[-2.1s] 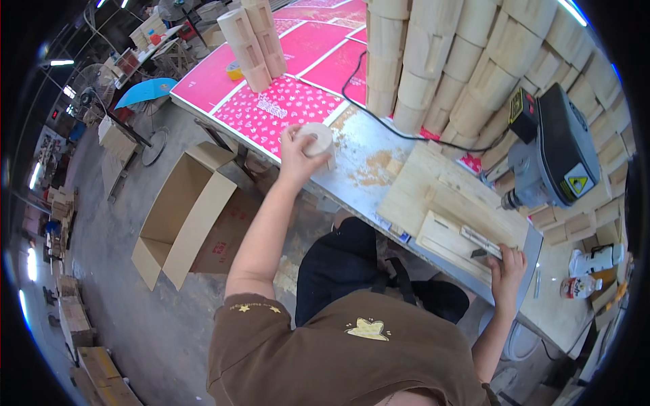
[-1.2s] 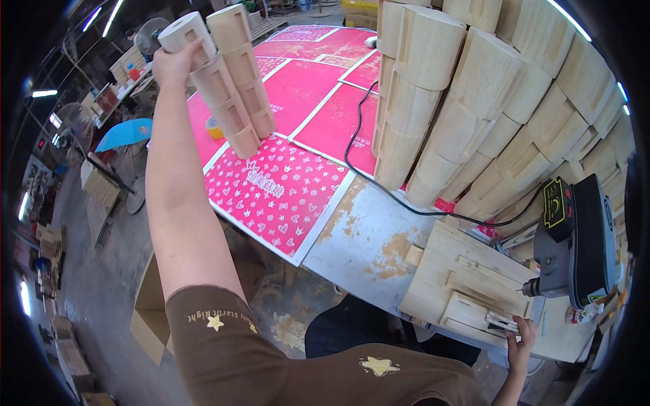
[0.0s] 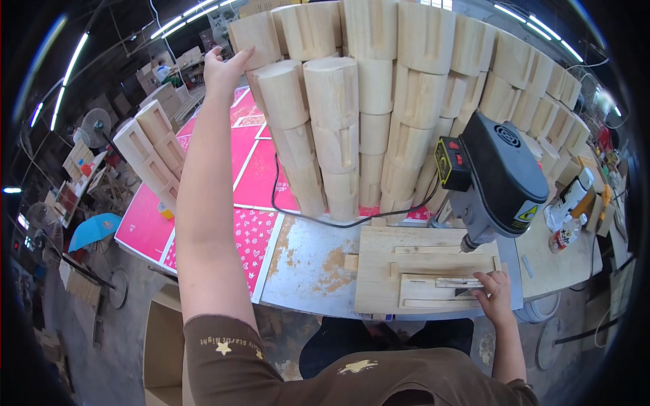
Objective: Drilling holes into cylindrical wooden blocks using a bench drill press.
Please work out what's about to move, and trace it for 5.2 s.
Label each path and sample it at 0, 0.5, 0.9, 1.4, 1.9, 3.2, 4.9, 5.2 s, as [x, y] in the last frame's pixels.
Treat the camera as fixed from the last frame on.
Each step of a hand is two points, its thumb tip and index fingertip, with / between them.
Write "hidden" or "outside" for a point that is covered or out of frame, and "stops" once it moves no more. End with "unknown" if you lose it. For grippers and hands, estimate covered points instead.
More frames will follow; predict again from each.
slotted wooden cylinder block: [255, 41] [217, 37] [356, 228] [399, 292] [428, 288] [435, 258] [451, 259] [448, 257]
wooden drilling jig with guide arm: [443, 291] [443, 291] [443, 291] [448, 296] [453, 290] [453, 261] [464, 263] [463, 262]
metal drill press feed lever: hidden hidden hidden [500, 203] [500, 203] [511, 207] [507, 236] [513, 217]
left hand: [253, 47]/[217, 48] [230, 32]/[202, 41] [349, 236]/[334, 194] [398, 287]/[393, 272] [426, 269]/[418, 264] [418, 281]/[410, 253] [434, 281]/[427, 254] [432, 281]/[425, 257]
right hand: [473, 294]/[478, 275] [470, 294]/[475, 276] [472, 292]/[476, 273] [473, 284]/[473, 267] [473, 283]/[474, 266] [524, 150]/[517, 140] [501, 257]/[499, 254] [544, 177]/[537, 175]

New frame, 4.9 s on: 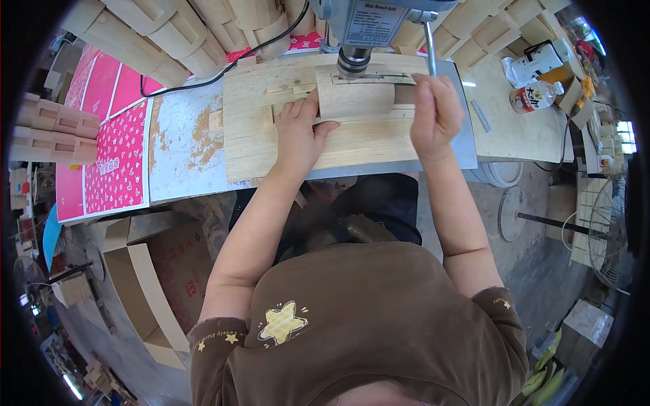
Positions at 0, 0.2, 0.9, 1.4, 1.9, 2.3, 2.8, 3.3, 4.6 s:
slotted wooden cylinder block: [355, 92] [351, 90] [271, 114] [290, 139] [342, 118] [331, 92] [332, 92] [329, 94] [355, 92]
wooden drilling jig with guide arm: [378, 97] [377, 96] [359, 108] [347, 132] [358, 120] [345, 97] [357, 98] [354, 100] [376, 98]
metal drill press feed lever: [431, 49] [431, 10] [424, 13] [424, 13] [424, 13] [424, 13] [429, 12] [427, 46] [431, 47]
left hand: [336, 124]/[318, 89] [332, 125]/[314, 93] [266, 140]/[251, 127] [265, 127]/[263, 147] [332, 158]/[303, 120] [312, 131]/[294, 95] [310, 132]/[295, 101] [309, 133]/[295, 102] [331, 127]/[318, 95]
right hand: [426, 83]/[421, 77] outside [397, 101]/[408, 83] [381, 123]/[389, 100] [390, 117]/[392, 86] [377, 92]/[380, 64] unknown

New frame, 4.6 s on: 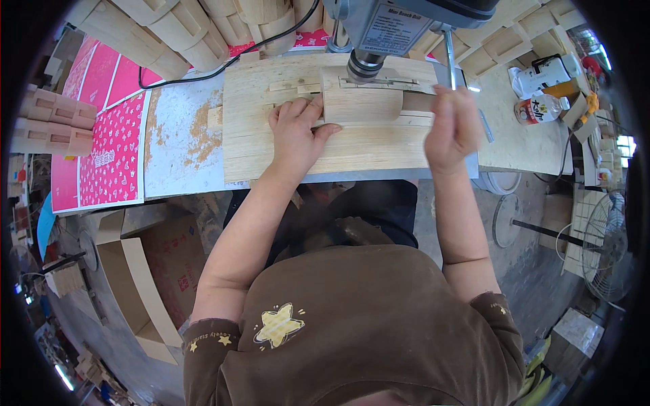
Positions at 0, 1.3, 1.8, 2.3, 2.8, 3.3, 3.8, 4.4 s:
slotted wooden cylinder block: [363, 95] [279, 143] [342, 128] [340, 92] [338, 93] [334, 93] [331, 94] [363, 92]
wooden drilling jig with guide arm: [384, 103] [348, 141] [355, 136] [357, 100] [361, 101] [359, 102] [358, 101] [385, 101]
metal drill press feed lever: [450, 59] [447, 21] [447, 21] [447, 21] [447, 21] [459, 45] [474, 41] [466, 43]
left hand: [336, 129]/[324, 96] [252, 131]/[253, 147] [323, 135]/[306, 136] [325, 134]/[299, 93] [316, 131]/[299, 95] [314, 132]/[296, 96] [314, 132]/[297, 96] [337, 129]/[323, 96]
right hand: [443, 94]/[439, 90] [388, 131]/[400, 107] [390, 133]/[398, 107] [389, 100]/[393, 70] unknown

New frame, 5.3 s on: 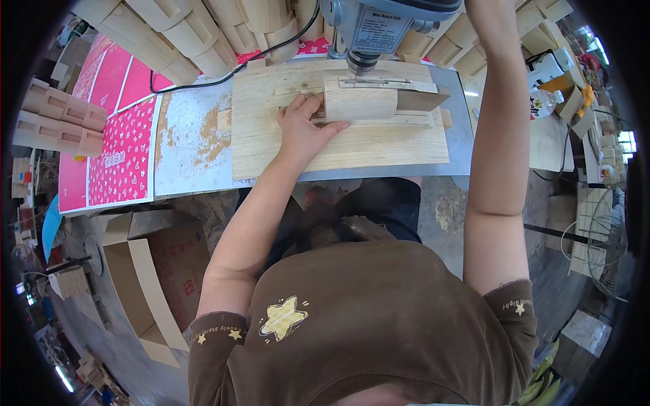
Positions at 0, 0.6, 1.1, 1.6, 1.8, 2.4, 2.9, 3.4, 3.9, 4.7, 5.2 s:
slotted wooden cylinder block: [361, 95] [244, 131] [251, 147] [152, 170] [155, 169] [87, 185] [85, 173] stops
slotted wooden cylinder block: hidden hidden hidden hidden hidden hidden hidden hidden hidden [201, 60] [288, 135]
wooden drilling jig with guide arm: [384, 101] [365, 127] [333, 136] [341, 143] [341, 143] [341, 143] [341, 143] [341, 143] [341, 143] [341, 143] [352, 140]
left hand: [345, 127]/[331, 101] [225, 144]/[228, 136] [223, 144]/[223, 152] [171, 176]/[147, 171] [170, 175]/[148, 177] [94, 180]/[84, 189] [90, 168]/[82, 184] unknown
right hand: outside [406, 121]/[415, 103] [384, 127]/[391, 104] [396, 133]/[405, 111] [399, 132]/[407, 110] [413, 141]/[420, 120] [407, 143]/[418, 122] [388, 139]/[403, 116] [382, 142]/[396, 119] [387, 136]/[396, 113] [396, 127]/[404, 109]

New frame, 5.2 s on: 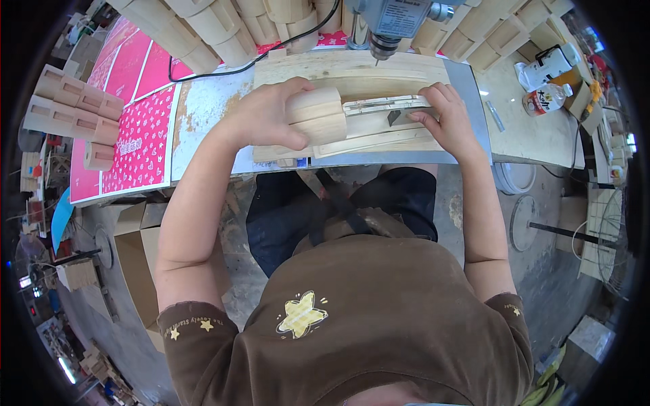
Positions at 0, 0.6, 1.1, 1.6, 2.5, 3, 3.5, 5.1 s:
slotted wooden cylinder block: [311, 118] [336, 117] [378, 84] [354, 87] [358, 85] [383, 88] [379, 89] [298, 133]
wooden drilling jig with guide arm: [374, 124] [380, 120] [386, 90] [376, 92] [382, 91] [405, 92] [400, 93] [377, 133]
metal drill press feed lever: [443, 12] [443, 12] [443, 12] [446, 23] [451, 42] [459, 19] [456, 41] [443, 13]
left hand: [298, 142]/[306, 92] [328, 137]/[337, 86] [362, 130]/[342, 93] [337, 120]/[320, 90] [339, 116]/[322, 88] [365, 114]/[348, 83] [361, 116]/[347, 87] [263, 119]/[267, 136]
right hand: [415, 114]/[422, 96] [419, 113]/[426, 95] [425, 94]/[429, 72] [458, 34]/[468, 15] [443, 74]/[437, 61] outside [457, 70]/[450, 68] [423, 121]/[425, 103]

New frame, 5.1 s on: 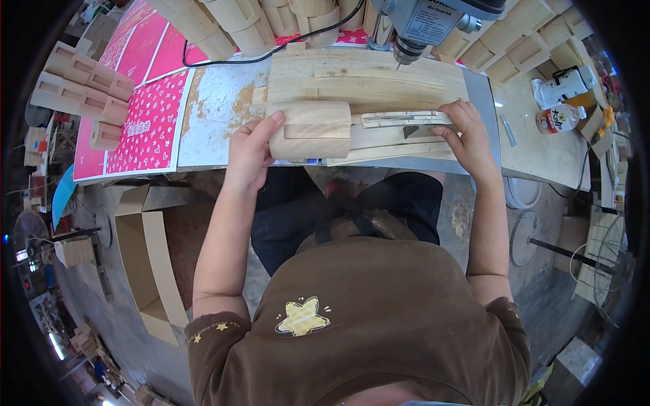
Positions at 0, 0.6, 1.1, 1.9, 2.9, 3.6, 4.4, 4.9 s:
slotted wooden cylinder block: [310, 130] [347, 123] [377, 118] [371, 87] [372, 89] [394, 91] [394, 90] [387, 89]
wooden drilling jig with guide arm: [390, 137] [399, 135] [395, 128] [391, 94] [396, 97] [416, 98] [416, 97] [409, 97]
metal drill press feed lever: [471, 22] [471, 22] [471, 22] [471, 22] [486, 47] [473, 28] [487, 45] [464, 28]
right hand: [437, 129]/[440, 111] [443, 131]/[449, 115] [433, 127]/[437, 107] [424, 93]/[432, 70] [493, 74]/[490, 69] outside [506, 52]/[499, 48] [448, 79]/[453, 65]

